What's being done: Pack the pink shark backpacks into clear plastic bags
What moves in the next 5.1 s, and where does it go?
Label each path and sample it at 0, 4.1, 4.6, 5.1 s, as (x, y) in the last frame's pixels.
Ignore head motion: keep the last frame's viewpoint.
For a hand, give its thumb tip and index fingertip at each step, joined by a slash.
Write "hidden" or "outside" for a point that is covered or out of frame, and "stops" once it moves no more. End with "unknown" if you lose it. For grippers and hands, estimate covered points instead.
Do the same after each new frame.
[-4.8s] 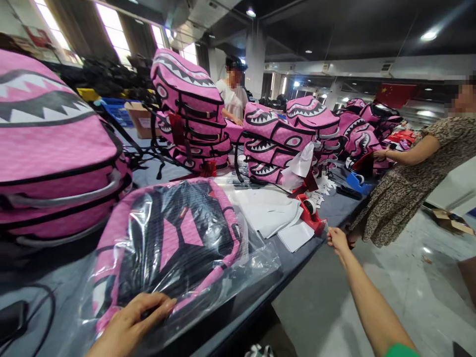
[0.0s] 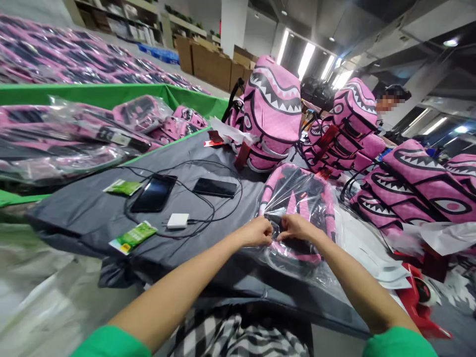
pink shark backpack: (297, 213) (111, 117) stops
clear plastic bag: (299, 226) (111, 117) stops
pink shark backpack: (274, 101) (284, 235) (282, 223) (292, 226)
left hand: (269, 243)/(264, 243) (254, 167)/(246, 170) (238, 177)/(232, 178) (260, 153)/(252, 161)
right hand: (279, 239)/(285, 232) (297, 224)/(293, 219) (247, 194)/(251, 202) unknown

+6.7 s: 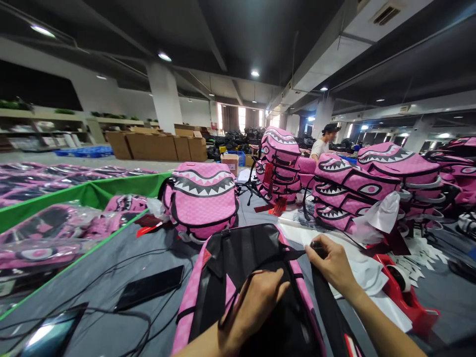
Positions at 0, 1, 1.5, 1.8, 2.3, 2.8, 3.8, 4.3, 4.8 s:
pink shark backpack: (249, 293) (246, 276) (249, 287) (251, 308) (255, 288) (254, 279) (251, 285) (249, 296) (257, 304)
right hand: (302, 244)/(311, 251) (252, 236)/(255, 220) (262, 249)/(263, 238) (262, 261)/(262, 252) (258, 243)/(262, 236) (275, 235)/(270, 229) (255, 272)/(250, 263) outside (260, 272)/(256, 260)

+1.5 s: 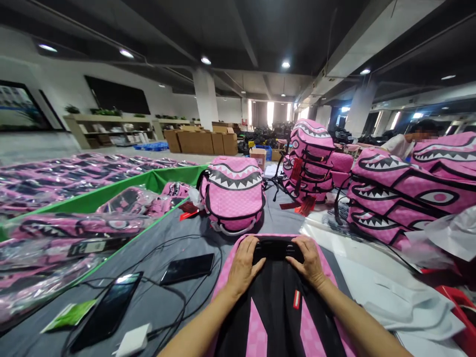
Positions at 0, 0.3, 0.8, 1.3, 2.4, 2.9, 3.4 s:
pink shark backpack: (275, 299) (277, 323) (280, 297) (280, 285) (277, 296) (275, 306) (284, 321)
left hand: (260, 255)/(259, 239) (261, 261)/(261, 257) (289, 258)/(276, 236) (284, 258)/(283, 242) (282, 347)/(281, 354) (281, 296)/(284, 272) (280, 350)/(281, 310)
right hand: (289, 254)/(290, 241) (288, 266)/(288, 255) (283, 244)/(287, 237) (301, 238)/(296, 230) (280, 277)/(274, 266) outside (285, 278)/(282, 264)

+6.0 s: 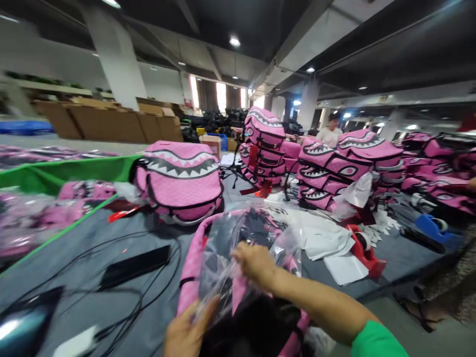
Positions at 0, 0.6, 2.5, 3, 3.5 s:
pink shark backpack: (242, 288) (242, 288) (242, 269) (247, 272) (253, 276)
clear plastic bag: (249, 260) (243, 254) (240, 246) (245, 262) (252, 280)
left hand: (215, 302)/(205, 324) (172, 282)/(185, 261) (172, 293)/(178, 280) unknown
right hand: (230, 252)/(239, 257) (280, 260)/(275, 257) (295, 255)/(287, 251) unknown

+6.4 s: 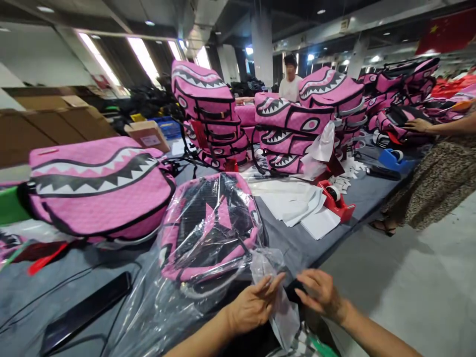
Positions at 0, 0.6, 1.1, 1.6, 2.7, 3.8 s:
clear plastic bag: (201, 256) (223, 227) (225, 239) (228, 252) hidden (223, 265)
white paper sheet: (275, 296) (257, 231) hidden hidden hidden hidden
left hand: (270, 302)/(276, 292) (253, 227)/(263, 222) unknown
right hand: (298, 302)/(291, 293) (285, 199)/(278, 204) unknown

